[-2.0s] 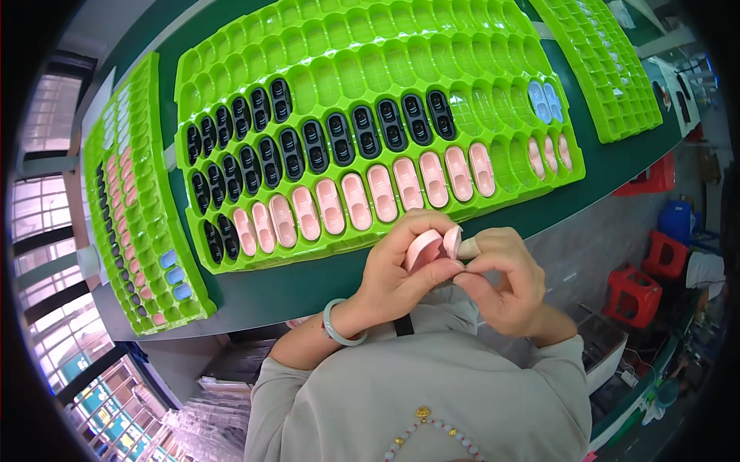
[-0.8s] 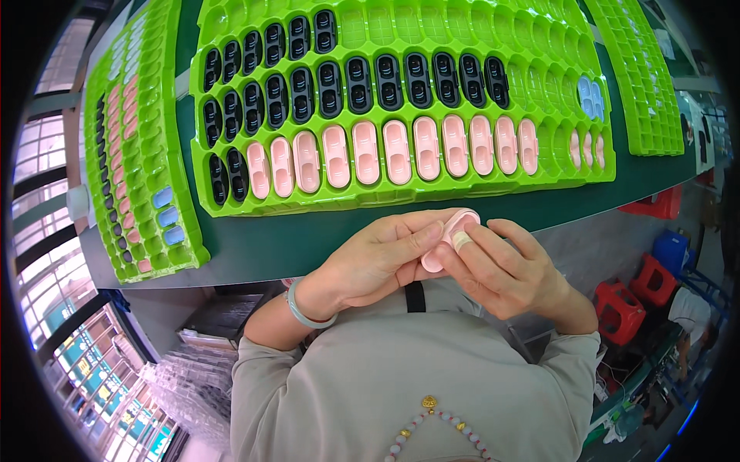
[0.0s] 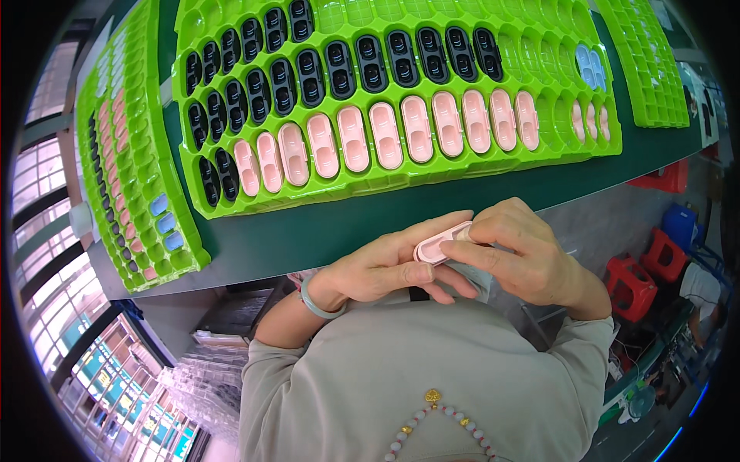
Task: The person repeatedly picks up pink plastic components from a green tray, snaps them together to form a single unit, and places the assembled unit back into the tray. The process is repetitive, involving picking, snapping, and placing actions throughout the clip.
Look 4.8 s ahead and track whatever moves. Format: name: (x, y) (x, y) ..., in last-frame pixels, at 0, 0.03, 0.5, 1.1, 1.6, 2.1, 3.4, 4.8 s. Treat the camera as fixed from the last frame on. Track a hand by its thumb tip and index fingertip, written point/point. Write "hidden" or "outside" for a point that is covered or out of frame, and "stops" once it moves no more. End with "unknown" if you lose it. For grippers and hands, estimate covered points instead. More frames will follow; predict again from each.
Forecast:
pink oval outer shell: (443, 245) (443, 248) (444, 251) (433, 243) (432, 234) (433, 235) (441, 239) (550, 122)
pink plastic insert: (445, 244) (446, 247) (446, 250) (436, 236) (434, 228) (436, 233) (443, 243) (550, 122)
left hand: (440, 275)/(468, 217) (440, 277)/(469, 219) (452, 294)/(470, 211) (444, 265)/(445, 213) (441, 253)/(448, 209) (445, 252)/(452, 210) (433, 241)/(442, 225) (133, 140)/(126, 133)
right hand: (474, 264)/(452, 251) (474, 266)/(452, 252) (475, 270)/(455, 255) (475, 249)/(456, 233) (468, 254)/(454, 228) (460, 256)/(442, 232) (466, 251)/(470, 229) (576, 109)/(584, 106)

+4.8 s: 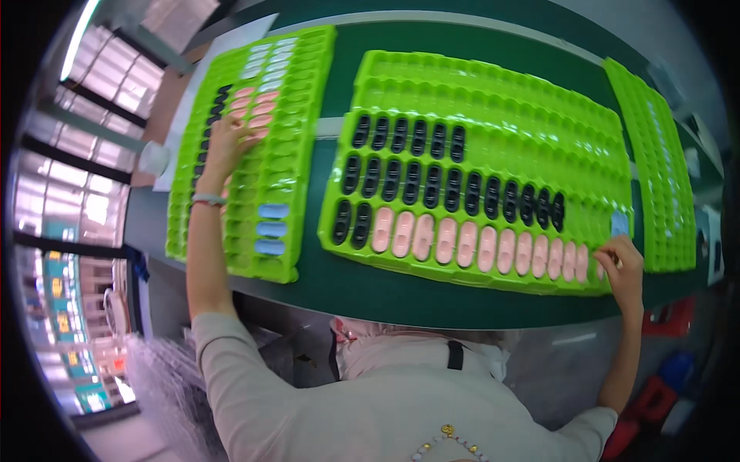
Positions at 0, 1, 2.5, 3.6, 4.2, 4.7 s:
pink oval outer shell: (257, 133) (541, 312) (539, 323) (521, 325) (516, 327) (507, 336)
pink plastic insert: hidden (599, 265) (533, 335) (523, 325) (517, 328) (505, 341)
left hand: (250, 145)/(248, 134) (541, 330)/(545, 307) (523, 334)/(536, 313) (513, 297)/(524, 314) (508, 317)/(519, 319) (509, 322)/(518, 337)
right hand: (599, 255)/(605, 253) (600, 276)/(600, 258) (532, 349)/(533, 341) (541, 319)/(535, 315) (521, 337)/(527, 326) (501, 355)/(503, 347)

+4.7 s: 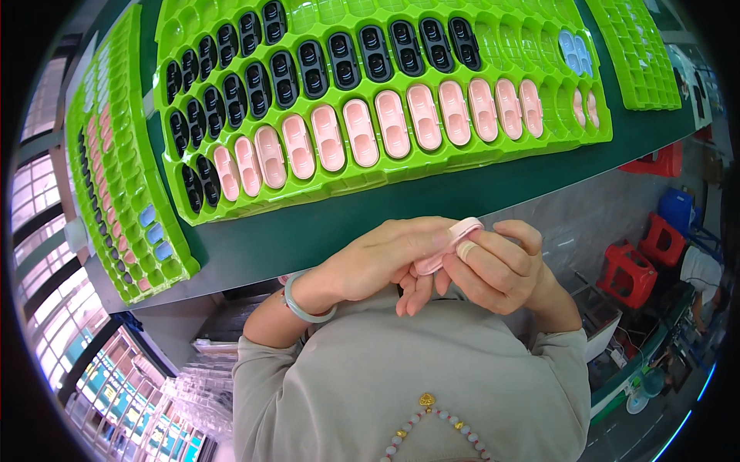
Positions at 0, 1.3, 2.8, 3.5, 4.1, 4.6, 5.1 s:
pink oval outer shell: (451, 240) (465, 239) (556, 119) (551, 108) stops
pink plastic insert: (450, 248) (467, 246) (556, 119) (551, 108) stops
pink oval outer shell: hidden hidden (74, 165) (106, 137) (352, 265) (450, 224) (402, 215)
pink plastic insert: (579, 107) (579, 107) (579, 107) (579, 107) (573, 103) (573, 97) (472, 216)
left hand: (444, 224)/(471, 234) (450, 254)/(471, 234) (254, 221)/(254, 190) (98, 157)/(95, 157) (344, 279)/(346, 217) (389, 194)/(419, 182) (462, 201)/(445, 201)
right hand: (451, 268)/(448, 261) (467, 269)/(457, 268) (562, 102)/(566, 95) (599, 110)/(601, 105) (566, 106)/(580, 108) (569, 101)/(579, 100) (471, 227)/(486, 192)

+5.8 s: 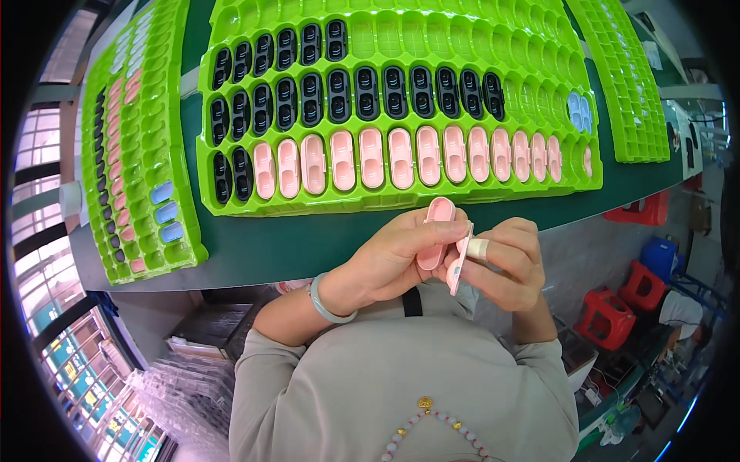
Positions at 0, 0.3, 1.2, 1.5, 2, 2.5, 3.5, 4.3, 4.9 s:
pink oval outer shell: (435, 233) (438, 240) (455, 213) (447, 223) (450, 223) (438, 289) (429, 284) (442, 253) (440, 264)
pink plastic insert: (460, 259) (491, 256) (461, 224) (451, 234) (452, 231) (439, 293) (431, 288) (442, 258) (438, 267)
left hand: (458, 216)/(463, 238) (432, 188)/(481, 230) (427, 224)/(467, 186) (417, 220)/(465, 207) (443, 258)/(461, 205) (411, 323)/(457, 259) (407, 324)/(452, 251) (429, 265)/(438, 250) (432, 276)/(439, 250)
right hand: (457, 269)/(458, 264) (477, 264)/(480, 262) (460, 245)/(457, 232) (458, 260)/(449, 246) (465, 258)/(456, 243) (462, 302)/(445, 298) (438, 303)/(432, 295) (449, 282)/(444, 275) (449, 276)/(452, 255)

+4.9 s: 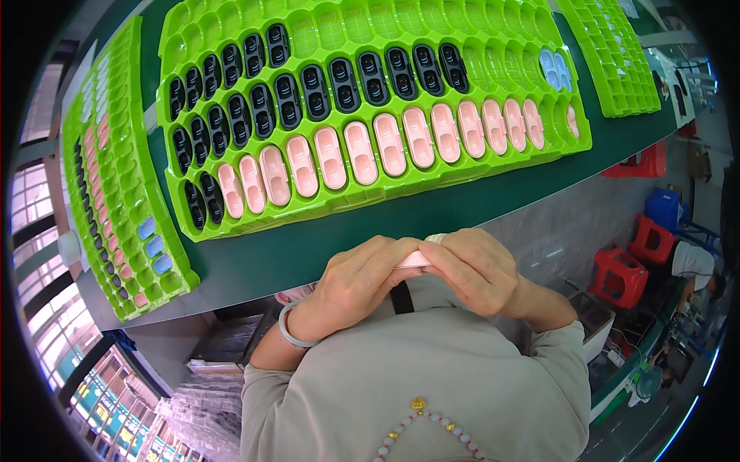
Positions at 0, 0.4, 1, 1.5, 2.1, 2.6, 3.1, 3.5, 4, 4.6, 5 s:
pink oval outer shell: (416, 259) (412, 268) (555, 124) stops
pink plastic insert: (416, 261) (412, 270) (555, 124) stops
left hand: (415, 270)/(417, 243) (417, 268)/(416, 245) (408, 245)/(414, 232) (441, 238)/(451, 213) (425, 243)/(443, 225) (427, 247)/(442, 231) (420, 243)/(434, 230) (436, 248)/(448, 235) (411, 241)/(411, 233) (130, 185)/(123, 186) (107, 160)/(102, 157)
right hand: (432, 267)/(429, 248) (434, 267)/(430, 254) (561, 118)/(562, 109) (496, 224)/(512, 208) (448, 251)/(464, 240) (468, 243)/(477, 241) (448, 244)/(458, 233) (463, 233)/(467, 229) (458, 234)/(427, 217) (472, 210)/(464, 190) (496, 189)/(492, 170)

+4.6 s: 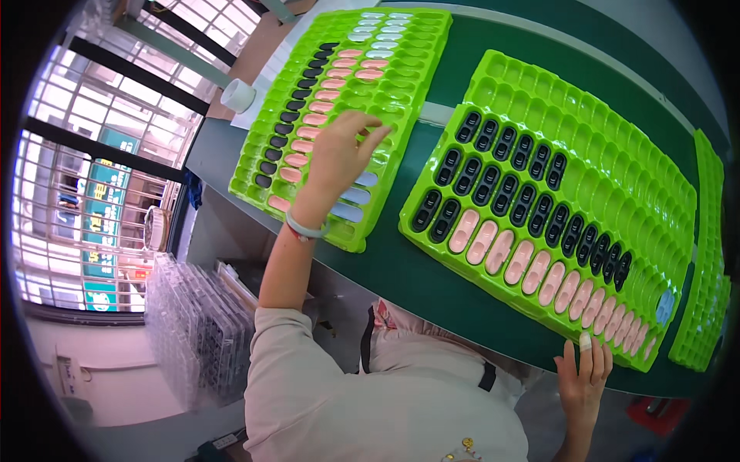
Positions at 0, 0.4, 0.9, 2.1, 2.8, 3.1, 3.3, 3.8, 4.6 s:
pink oval outer shell: hidden hidden hidden (578, 357) (589, 354) (595, 354) (594, 352) (595, 352) (620, 341)
left hand: (388, 137)/(379, 129) (351, 87)/(348, 80) (339, 65)/(336, 65) (594, 351)/(577, 367) (597, 358)/(590, 365) (603, 358)/(589, 371) (604, 356)/(594, 366) (604, 354)/(596, 363) (621, 361)/(612, 354)
right hand: (562, 361)/(572, 345) (585, 357)/(595, 344) (652, 365)/(659, 360) (640, 358)/(647, 349) (644, 356)/(651, 345) (636, 344)/(643, 345) (643, 340)/(646, 343) (646, 340)/(645, 345) (649, 351)/(653, 353)

